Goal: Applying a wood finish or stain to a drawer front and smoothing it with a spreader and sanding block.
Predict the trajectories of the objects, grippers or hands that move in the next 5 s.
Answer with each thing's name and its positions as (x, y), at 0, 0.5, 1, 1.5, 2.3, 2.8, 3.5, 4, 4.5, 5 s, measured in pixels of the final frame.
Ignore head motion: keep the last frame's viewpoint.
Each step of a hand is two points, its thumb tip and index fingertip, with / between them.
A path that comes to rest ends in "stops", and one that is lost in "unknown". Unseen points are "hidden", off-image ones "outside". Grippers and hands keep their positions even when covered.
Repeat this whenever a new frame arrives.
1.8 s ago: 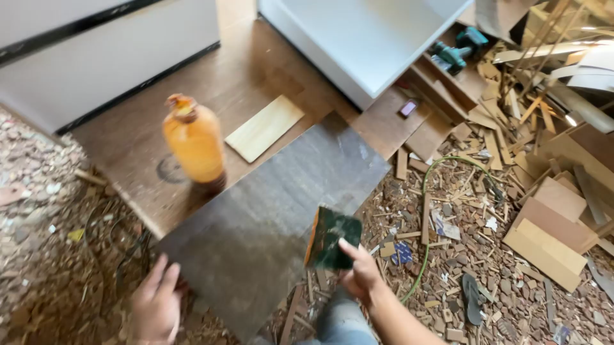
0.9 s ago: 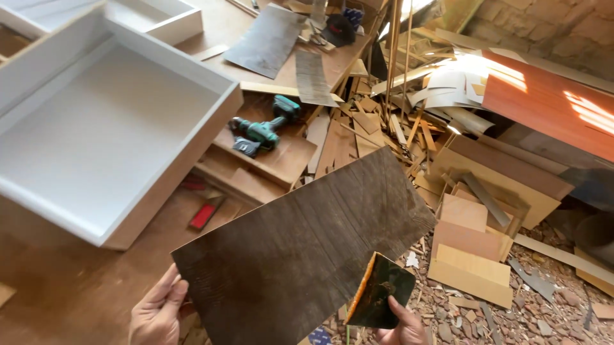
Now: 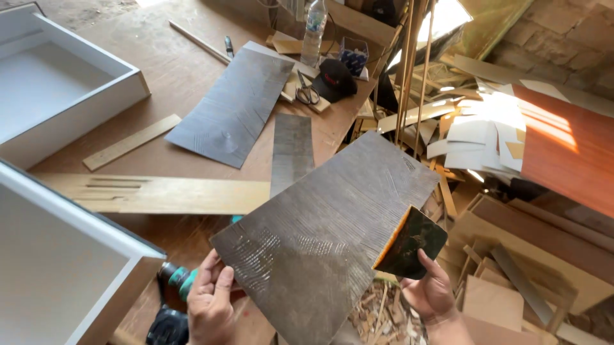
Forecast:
dark brown laminate sheet: (321, 235) (347, 80) (336, 51) (335, 32) (333, 29) (330, 23) (328, 43) stops
green marbled glue spreader: (411, 243) (382, 96) (357, 65) (355, 63) (349, 77) (336, 64) (342, 61) (326, 79) (306, 103) (323, 145)
white drawer with plywood front: (58, 268) (58, 268) (58, 268) (58, 268) (58, 268) (58, 268) (58, 268) (58, 268) (58, 268) (56, 230)
left hand: (229, 270)/(227, 244) (300, 142)/(293, 138) (300, 104)/(294, 102) (314, 116)/(300, 109) (315, 112)/(302, 105) (316, 114)/(302, 108) (316, 116)/(302, 110) (285, 102)/(285, 114) (91, 187)/(27, 202) (133, 292)/(124, 296)
right hand: (422, 252)/(413, 237) (389, 98)/(384, 95) (362, 64)/(359, 65) (359, 63)/(356, 62) (354, 75)/(351, 77) (341, 63)/(338, 63) (346, 61)/(344, 61) unknown

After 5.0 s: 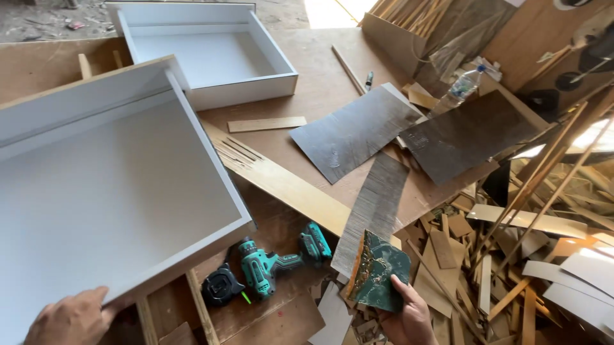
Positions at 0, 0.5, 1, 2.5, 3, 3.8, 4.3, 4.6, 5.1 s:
green marbled glue spreader: (379, 272) (352, 278) (334, 280) (80, 230) outside (174, 324) (124, 324) (78, 335) outside
white drawer with plywood front: (101, 201) (101, 232) (111, 242) hidden hidden outside outside stops
left hand: (107, 314)/(99, 312) (190, 316)/(168, 330) (151, 210)/(139, 185) unknown
right hand: (397, 275)/(383, 268) (370, 283)/(358, 275) (347, 287)/(338, 273) (102, 225)/(85, 233) outside (194, 327)/(182, 314) (132, 344)/(141, 307) outside/(98, 316) outside

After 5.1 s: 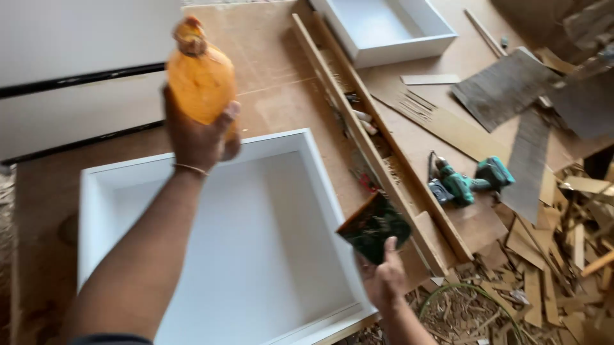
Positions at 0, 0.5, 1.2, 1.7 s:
green marbled glue spreader: (375, 228) (485, 311) (417, 256) (476, 233)
white drawer with plywood front: (221, 254) (221, 254) (238, 239) (209, 255)
plastic bottle of amber glue: (203, 91) (409, 153) (414, 149) (414, 149)
left hand: (235, 105)/(192, 81) (405, 168)/(386, 138) outside/(238, 341) outside
right hand: (395, 237)/(374, 230) (505, 323)/(478, 309) (431, 269)/(414, 256) (500, 255)/(472, 228)

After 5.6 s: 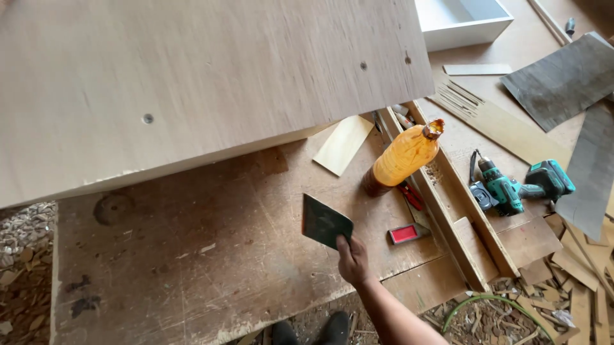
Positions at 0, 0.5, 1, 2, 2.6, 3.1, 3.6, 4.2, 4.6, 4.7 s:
green marbled glue spreader: (326, 222) (410, 279) (437, 315) outside outside outside outside outside outside outside
white drawer with plywood front: hidden (167, 228) (152, 260) (170, 230) stops
plastic bottle of amber glue: (403, 158) (403, 158) (403, 158) (375, 192) (52, 324) (12, 292) outside outside outside outside
right hand: (342, 240)/(333, 234) (427, 302)/(426, 299) (449, 340)/(440, 327) outside outside outside outside outside outside outside

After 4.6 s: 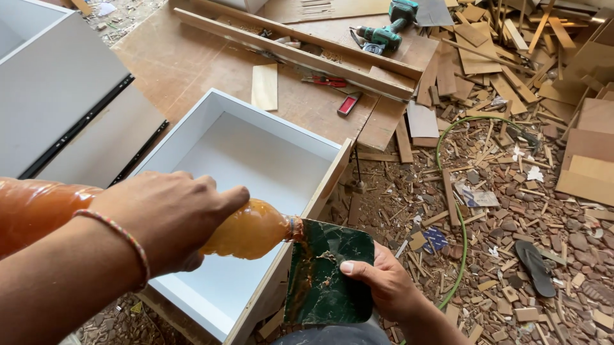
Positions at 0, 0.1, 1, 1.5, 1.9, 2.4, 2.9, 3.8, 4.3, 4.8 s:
green marbled glue spreader: (330, 273) (331, 273) (349, 217) (343, 240) (363, 218) (386, 189) (336, 204) (379, 195) (384, 173) (382, 168)
plastic bottle of amber glue: (144, 220) (144, 219) (172, 253) (244, 263) (242, 249) (229, 204) (207, 215) (209, 206) stops
left hand: (198, 254)/(228, 206) (197, 249)/(226, 203) (205, 278)/(222, 220) (255, 291)/(240, 229) (253, 278)/(232, 220) (244, 228)/(216, 196) (232, 219)/(187, 207) (312, 232)/(297, 189) (313, 229)/(297, 187) (314, 226)/(297, 186)
right hand: (347, 263)/(339, 253) (349, 263)/(342, 253) (360, 229)/(351, 216) (355, 259)/(350, 230) (366, 231)/(358, 195) (403, 190)/(387, 175) (338, 199)/(342, 195) (383, 194)/(381, 195) (392, 169)/(391, 169) (388, 162)/(386, 163)

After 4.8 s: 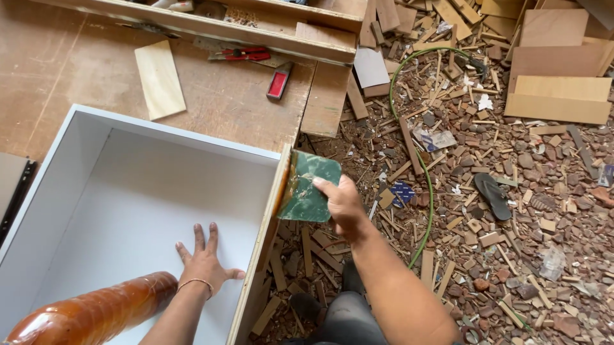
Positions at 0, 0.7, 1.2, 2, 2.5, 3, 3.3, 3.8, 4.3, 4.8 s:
green marbled glue spreader: (309, 187) (312, 176) (300, 244) (294, 266) outside outside outside outside outside outside
left hand: (247, 274)/(212, 224) (245, 277)/(211, 226) (243, 277)/(211, 226) (242, 293)/(213, 246) outside outside outside outside outside outside
right hand: (315, 178)/(312, 178) (318, 164)/(313, 162) (304, 237)/(306, 240) (306, 269)/(301, 265) outside/(283, 344) outside outside outside outside outside

